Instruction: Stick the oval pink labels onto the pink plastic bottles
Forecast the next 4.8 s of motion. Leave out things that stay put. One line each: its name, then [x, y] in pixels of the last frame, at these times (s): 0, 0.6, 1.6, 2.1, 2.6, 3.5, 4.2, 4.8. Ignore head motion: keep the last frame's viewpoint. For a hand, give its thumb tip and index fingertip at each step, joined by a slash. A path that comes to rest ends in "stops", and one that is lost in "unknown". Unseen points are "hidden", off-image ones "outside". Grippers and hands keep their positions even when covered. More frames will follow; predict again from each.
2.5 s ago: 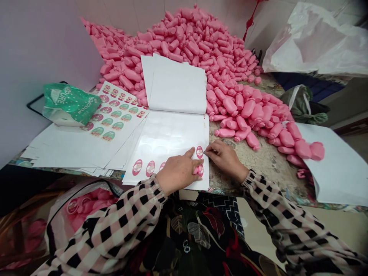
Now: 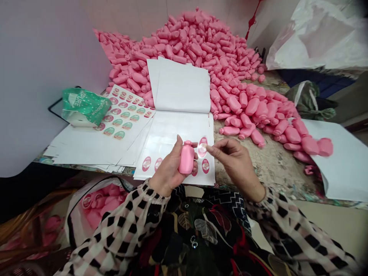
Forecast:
pink plastic bottle: [186, 159] [187, 161] [188, 162] [151, 188] hidden hidden hidden hidden
pink plastic bottle: [230, 130] [230, 130] [230, 130] [230, 130] [225, 129] [201, 186] [205, 193] [207, 193]
oval pink label: [202, 147] [188, 162] [189, 163] hidden hidden hidden hidden hidden
small metal blade tool: hidden hidden [211, 159] [216, 150] [216, 154] [215, 161] hidden hidden
left hand: [181, 137]/[198, 146] [178, 141]/[198, 148] [194, 151]/[196, 151] [156, 173]/[157, 179] [124, 186]/[124, 175] [201, 189]/[208, 178] [202, 194]/[211, 179] [204, 194]/[214, 174]
right hand: [210, 147]/[215, 151] [194, 162]/[201, 165] [200, 162]/[204, 161] [213, 151]/[213, 151] [233, 133]/[227, 123] [216, 162]/[216, 163] [214, 165]/[214, 166] [213, 166]/[213, 170]

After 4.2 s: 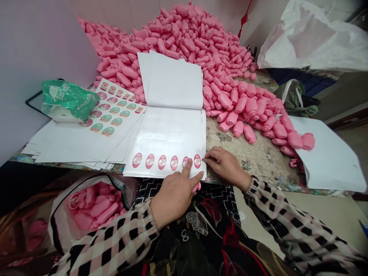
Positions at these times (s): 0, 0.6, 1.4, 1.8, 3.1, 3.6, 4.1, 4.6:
pink plastic bottle: [195, 187] [198, 187] [197, 187] [194, 193] [180, 174] [180, 172] [131, 188] hidden
oval pink label: [197, 161] [197, 161] [197, 160] [205, 153] [183, 174] [180, 173] hidden hidden
small metal blade tool: hidden hidden hidden hidden hidden [211, 165] [218, 145] [211, 149]
left hand: [193, 188]/[202, 173] [195, 189]/[205, 169] [197, 188]/[205, 169] [200, 198]/[205, 174] [183, 157]/[191, 158] [188, 164]/[187, 165] [144, 180]/[140, 181] [96, 194]/[96, 185]
right hand: [206, 160]/[205, 161] [204, 162]/[204, 165] [201, 156]/[207, 159] [209, 153]/[213, 155] [189, 174]/[193, 178] [200, 167]/[204, 169] [215, 147]/[214, 147] [226, 129]/[220, 128]

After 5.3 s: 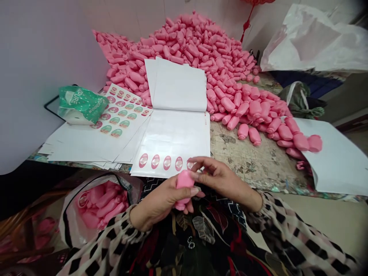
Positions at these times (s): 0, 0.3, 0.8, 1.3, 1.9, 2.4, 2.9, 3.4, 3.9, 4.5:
pink plastic bottle: [184, 189] [176, 172] [184, 173] [185, 173] [186, 183] [174, 177] [188, 188] [189, 189] hidden hidden
small metal blade tool: [205, 157] [201, 160] [197, 162] hidden hidden [198, 164] [196, 164] hidden hidden hidden
left hand: [199, 189]/[202, 185] [186, 175]/[182, 177] [187, 173]/[186, 167] [185, 175]/[186, 167] [186, 185]/[186, 161] [180, 166]/[179, 166] [188, 189]/[194, 174] [188, 192]/[196, 172] [187, 190]/[196, 171] [184, 197]/[195, 173]
right hand: [193, 174]/[188, 164] [202, 160]/[200, 161] [199, 161]/[200, 163] [198, 164]/[197, 166] [190, 185]/[186, 178] [201, 167]/[200, 169] [199, 165]/[202, 165] [198, 163]/[199, 165] [195, 162]/[200, 165] [200, 159]/[206, 161]

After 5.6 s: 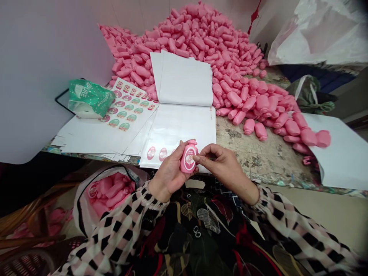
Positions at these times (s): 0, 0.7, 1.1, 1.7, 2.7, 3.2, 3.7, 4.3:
pink plastic bottle: [189, 157] [190, 158] [184, 158] [105, 188] hidden hidden hidden hidden
pink plastic bottle: [249, 126] [249, 126] [249, 126] [250, 124] [180, 177] [175, 177] [184, 179] [186, 179]
small metal blade tool: hidden hidden [213, 153] hidden hidden [197, 155] [193, 153] [192, 153]
left hand: [184, 142]/[194, 143] [194, 147]/[197, 143] [194, 149]/[192, 146] [114, 186]/[114, 185] [180, 177]/[180, 162] [180, 180]/[182, 178] [180, 180]/[190, 166] [184, 180]/[192, 165]
right hand: [195, 157]/[200, 160] [197, 159]/[201, 162] [207, 156]/[212, 156] [247, 126]/[252, 125] [193, 171]/[194, 170] [199, 157]/[194, 158] [195, 152]/[196, 154] [194, 152]/[195, 154]

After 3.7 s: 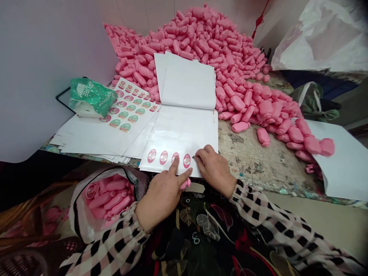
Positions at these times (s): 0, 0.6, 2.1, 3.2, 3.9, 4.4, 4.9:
pink plastic bottle: [185, 184] [186, 184] [185, 185] [182, 170] [183, 175] [162, 182] hidden
oval pink label: [187, 160] [187, 160] [189, 154] [184, 169] [184, 173] [159, 189] hidden
small metal blade tool: [195, 157] [194, 157] hidden hidden hidden [214, 154] hidden
left hand: [180, 185]/[191, 171] [184, 185]/[193, 170] [183, 186]/[192, 169] [175, 149]/[191, 152] [196, 173]/[191, 162] [172, 173]/[172, 171] [104, 185]/[104, 173]
right hand: [196, 157]/[197, 158] [196, 156]/[196, 159] [191, 151]/[197, 154] [191, 168]/[195, 170] [200, 169]/[200, 172] [207, 156]/[210, 155] [242, 130]/[238, 125]

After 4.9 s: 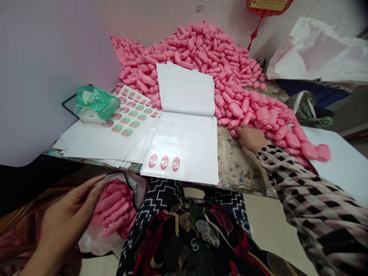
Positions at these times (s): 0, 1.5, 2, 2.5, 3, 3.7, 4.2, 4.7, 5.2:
pink plastic bottle: [236, 132] [172, 184] [175, 190] [176, 188] [177, 188] hidden hidden [169, 180] [175, 178]
oval pink label: [176, 164] [176, 164] [176, 164] [176, 164] [176, 164] [173, 164] [182, 155] [177, 175] [176, 179]
left hand: [105, 190]/[105, 178] [174, 185]/[179, 170] [174, 190]/[183, 174] [175, 187]/[183, 171] [175, 187]/[184, 169] [171, 189]/[183, 170] [171, 191]/[182, 173] [163, 159]/[179, 164] [169, 156]/[186, 162]
right hand: [240, 136]/[236, 131] [185, 161]/[185, 160] [185, 162]/[185, 163] [185, 163]/[184, 164] [181, 164]/[183, 167] [177, 161]/[180, 158] [187, 154]/[190, 152] [184, 172]/[191, 174] [182, 177]/[188, 179]

